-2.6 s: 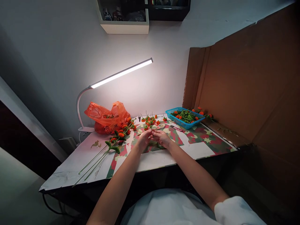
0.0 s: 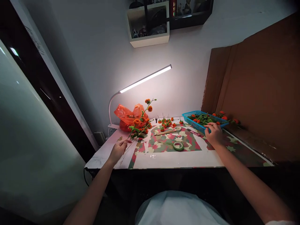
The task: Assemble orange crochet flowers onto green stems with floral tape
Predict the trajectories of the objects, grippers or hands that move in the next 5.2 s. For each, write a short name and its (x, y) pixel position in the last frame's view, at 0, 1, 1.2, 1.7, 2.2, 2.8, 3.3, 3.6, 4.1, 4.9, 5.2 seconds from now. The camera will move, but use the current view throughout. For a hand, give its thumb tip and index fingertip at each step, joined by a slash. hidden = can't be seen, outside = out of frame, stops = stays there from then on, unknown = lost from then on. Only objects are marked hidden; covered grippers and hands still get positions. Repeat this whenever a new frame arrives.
green floral tape roll: (178, 146) (178, 146) (178, 146) (178, 146) (178, 146) (178, 146) (178, 146) (178, 146) (175, 144) (183, 135) (185, 134)
long stem with orange crochet flowers: (139, 123) (139, 136) stops
left hand: (127, 140)/(131, 143) (147, 138)/(148, 137) (155, 137)/(156, 137) (160, 137)/(161, 138) (168, 131)/(169, 130) (168, 132)/(168, 131) (162, 135)/(165, 134) (162, 136)/(164, 134) (170, 141)/(170, 139) (168, 134)/(169, 134) (164, 127)/(163, 125)
right hand: (207, 128)/(204, 127) (209, 125)/(210, 126) (209, 125)/(210, 126) (209, 126)/(208, 125) (172, 134)/(171, 133) (167, 135)/(166, 135) (209, 121)/(209, 120) (199, 120)/(197, 117) (175, 147)/(175, 143) (180, 137)/(181, 133) (183, 134)/(181, 130)

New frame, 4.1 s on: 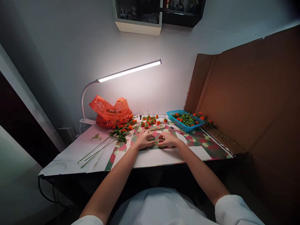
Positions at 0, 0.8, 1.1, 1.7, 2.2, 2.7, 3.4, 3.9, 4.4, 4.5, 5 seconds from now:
green floral tape roll: (160, 142) (167, 134) (169, 132) hidden hidden (172, 134) stops
left hand: (154, 139)/(155, 137) (153, 132)/(154, 132) (149, 124)/(148, 122) (159, 126)/(159, 129) (154, 126)/(156, 131) (153, 127)/(153, 128) (152, 127)/(153, 127) (154, 129)/(155, 129) (156, 132)/(156, 133) (156, 133)/(156, 133) (158, 134)/(157, 135)
right hand: (159, 145)/(159, 141) (164, 135)/(165, 131) (167, 132)/(166, 129) (164, 126)/(161, 126) (159, 130)/(158, 132) (152, 132)/(152, 134) (152, 133)/(152, 134) (153, 132)/(153, 136) (160, 127)/(159, 128) (159, 128)/(158, 129) (160, 130)/(161, 133)

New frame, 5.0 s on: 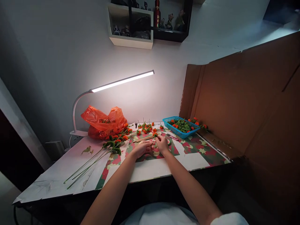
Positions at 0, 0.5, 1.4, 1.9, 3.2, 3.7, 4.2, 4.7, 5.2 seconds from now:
small green sprig: (156, 136) (151, 143) (152, 144) (151, 140) (151, 141) (151, 143) (150, 144) hidden hidden
thin wooden stick: (144, 139) hidden hidden hidden hidden hidden hidden (149, 143) (149, 143)
left hand: (154, 143)/(153, 144) (152, 140)/(149, 140) (152, 141)/(151, 141) (151, 140)/(149, 140) (149, 142)/(149, 144) (149, 141)/(150, 144) (148, 141)/(150, 143) (147, 142)/(145, 138) (148, 145)/(148, 140)
right hand: (156, 138)/(158, 142) (152, 142)/(153, 145) (152, 141)/(152, 142) (153, 140)/(152, 144) (153, 140)/(152, 141) (152, 141)/(152, 141) (153, 140)/(152, 140) (152, 144)/(151, 146) (151, 145)/(149, 147)

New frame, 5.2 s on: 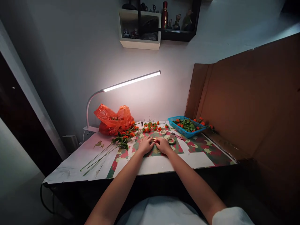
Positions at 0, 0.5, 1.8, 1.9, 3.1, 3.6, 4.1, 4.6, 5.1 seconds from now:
left hand: (153, 143)/(153, 138) (153, 143)/(153, 142) (147, 138)/(144, 132) (147, 138)/(145, 133) (149, 143)/(150, 139) (148, 140)/(149, 141) (146, 139)/(148, 140) (148, 141)/(149, 141) (149, 142)/(151, 139)
right hand: (156, 143)/(154, 144) (158, 140)/(156, 141) (178, 138)/(176, 139) (177, 138)/(176, 140) unknown

